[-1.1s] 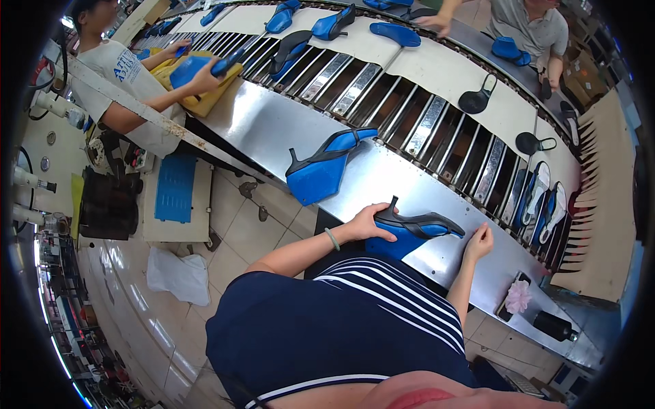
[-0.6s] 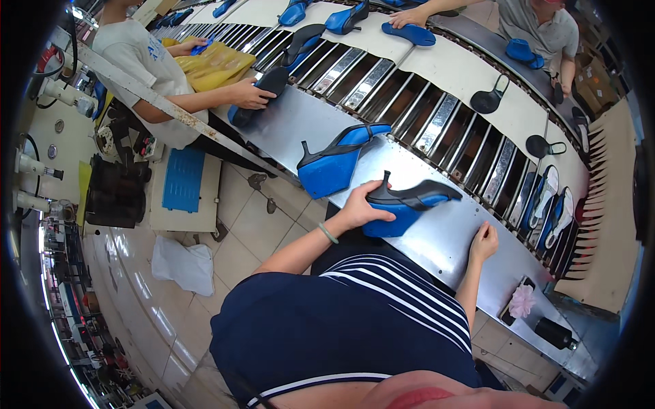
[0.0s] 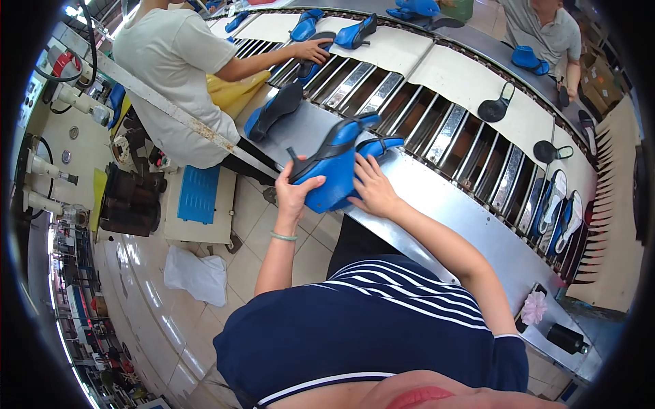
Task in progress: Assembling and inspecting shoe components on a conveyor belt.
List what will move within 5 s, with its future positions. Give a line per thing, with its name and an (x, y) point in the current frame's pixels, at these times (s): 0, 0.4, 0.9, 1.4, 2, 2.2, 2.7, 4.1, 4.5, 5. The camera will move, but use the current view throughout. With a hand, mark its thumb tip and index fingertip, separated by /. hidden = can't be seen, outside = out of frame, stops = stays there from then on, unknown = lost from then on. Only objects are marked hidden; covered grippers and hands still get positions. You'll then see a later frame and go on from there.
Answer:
black heeled sandal on blue last: (332, 167) (305, 153) (340, 159) (344, 158) (358, 163) stops
black heeled sandal on blue last: (366, 158) (374, 186) (393, 197) stops
left hand: (323, 179)/(309, 159) (299, 162)/(286, 152) (332, 169)/(321, 159) (352, 153)/(319, 130) (363, 156)/(337, 131) (370, 149)/(346, 126) (451, 218)/(465, 204) (477, 193)/(476, 174) stops
right hand: (351, 198)/(352, 177) (353, 188)/(364, 182) (369, 200)/(379, 198) (458, 206)/(466, 195) (467, 220)/(475, 211) (465, 220)/(474, 212) (466, 221)/(473, 212) (468, 225)/(475, 215) (469, 225)/(477, 215) (494, 177)/(499, 162)

